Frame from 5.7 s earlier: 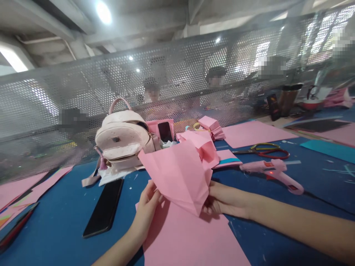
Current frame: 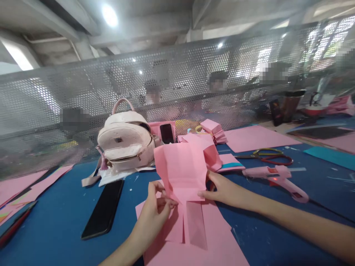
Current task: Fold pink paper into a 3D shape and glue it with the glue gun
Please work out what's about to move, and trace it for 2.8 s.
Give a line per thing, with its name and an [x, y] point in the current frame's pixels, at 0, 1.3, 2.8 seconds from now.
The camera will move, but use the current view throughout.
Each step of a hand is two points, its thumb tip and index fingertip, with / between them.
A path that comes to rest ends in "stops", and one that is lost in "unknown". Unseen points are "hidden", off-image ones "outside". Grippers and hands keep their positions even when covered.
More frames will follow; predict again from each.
left hand: [171, 196]/[166, 192] [177, 226]/[189, 213] [185, 223]/[190, 216]
right hand: [199, 193]/[193, 175] [204, 195]/[204, 180] [200, 218]/[187, 206]

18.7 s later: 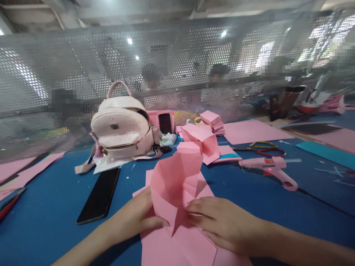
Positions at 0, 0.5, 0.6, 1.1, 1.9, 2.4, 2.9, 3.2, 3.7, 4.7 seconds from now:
creased pink paper being folded: [180, 203] [182, 199] [184, 197] [193, 191] [188, 228] [187, 230] [173, 219] [167, 217] [166, 214] [168, 207]
left hand: [170, 224]/[175, 199] [171, 221]/[176, 199] [172, 219]/[177, 196] [168, 209]/[165, 171] [169, 234]/[181, 234] [163, 230]/[176, 236] [156, 219]/[164, 229] [155, 213]/[161, 218] [154, 216]/[164, 219] [151, 207]/[156, 212]
right hand: [203, 231]/[189, 224] outside/[182, 230] outside/[182, 228] [205, 237]/[184, 220] [208, 265]/[184, 237] [218, 239]/[188, 228] [181, 221]/[177, 223] [170, 211]/[170, 215] [169, 209]/[170, 216] [174, 191]/[175, 200]

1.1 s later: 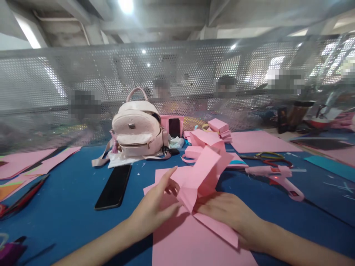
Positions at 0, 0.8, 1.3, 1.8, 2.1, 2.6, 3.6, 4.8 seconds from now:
creased pink paper being folded: [202, 188] [200, 216] [200, 214] [190, 203] [185, 201] [184, 199] [186, 193] [172, 217]
left hand: [179, 203]/[178, 168] [185, 217]/[196, 217] [179, 213]/[192, 217] [175, 203]/[182, 209] [174, 198]/[180, 201] [174, 200]/[182, 202] [170, 193]/[176, 196] [174, 227]/[184, 175]
right hand: [212, 229]/[193, 214] [217, 250]/[194, 226] [227, 221]/[200, 215] [197, 205]/[193, 206] [188, 195]/[187, 200] [187, 194]/[186, 202] [192, 180]/[191, 188] [192, 237]/[184, 241]

